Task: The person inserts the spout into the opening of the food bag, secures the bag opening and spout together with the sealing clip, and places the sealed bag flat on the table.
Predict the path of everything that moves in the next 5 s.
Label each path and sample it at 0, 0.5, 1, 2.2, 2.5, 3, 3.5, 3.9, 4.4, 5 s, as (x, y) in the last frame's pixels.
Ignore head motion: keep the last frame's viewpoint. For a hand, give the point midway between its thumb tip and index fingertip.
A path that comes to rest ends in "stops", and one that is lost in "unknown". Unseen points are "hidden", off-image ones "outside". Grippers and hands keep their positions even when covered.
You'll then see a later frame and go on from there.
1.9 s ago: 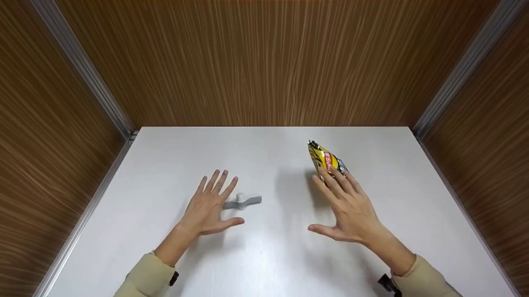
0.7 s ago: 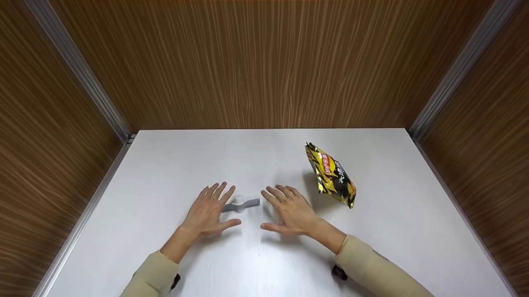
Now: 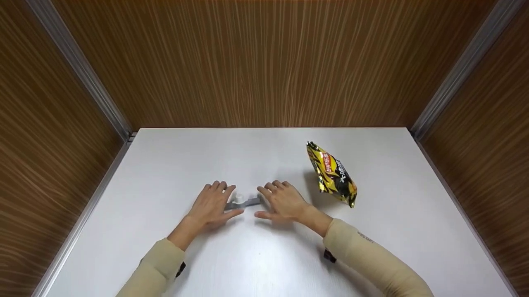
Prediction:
gray sealing clip: (242, 205) (242, 205) (248, 203) (253, 207) (253, 208) (256, 207) (259, 206) (260, 208) stops
left hand: (243, 196) (245, 194) (245, 194) (248, 200) (249, 201) (252, 202) (255, 202) (255, 205) stops
right hand: (261, 199) (265, 200) (264, 199) (269, 202) (270, 202) (270, 203) (272, 202) stops

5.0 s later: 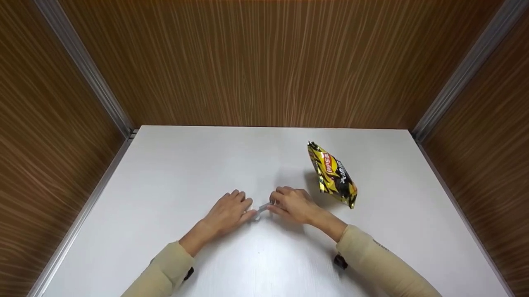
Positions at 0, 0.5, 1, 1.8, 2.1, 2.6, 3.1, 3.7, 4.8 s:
gray sealing clip: (262, 208) (262, 209) (263, 209) (263, 209) (263, 208) (263, 208) (262, 208) (261, 209) (255, 220)
right hand: (275, 203) (277, 206) (277, 206) (278, 206) (277, 204) (277, 205) (276, 206) (277, 210) (277, 218)

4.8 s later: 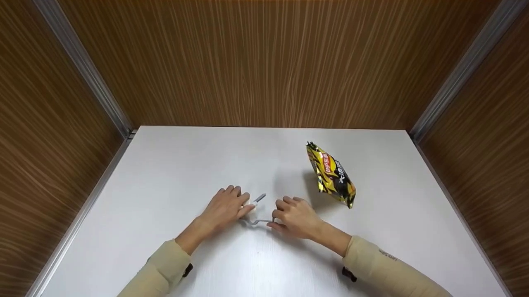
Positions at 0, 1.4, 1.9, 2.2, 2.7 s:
right hand: (276, 218) (279, 224) (280, 223) (279, 218) (285, 199)

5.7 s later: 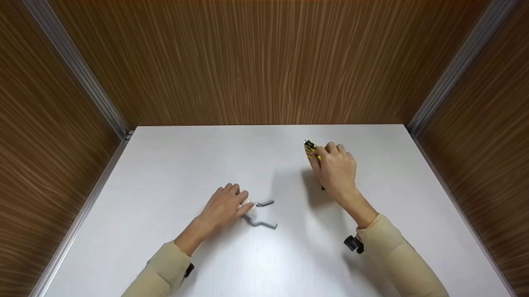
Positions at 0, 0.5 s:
yellow and black snack bag: (317, 157) (307, 167)

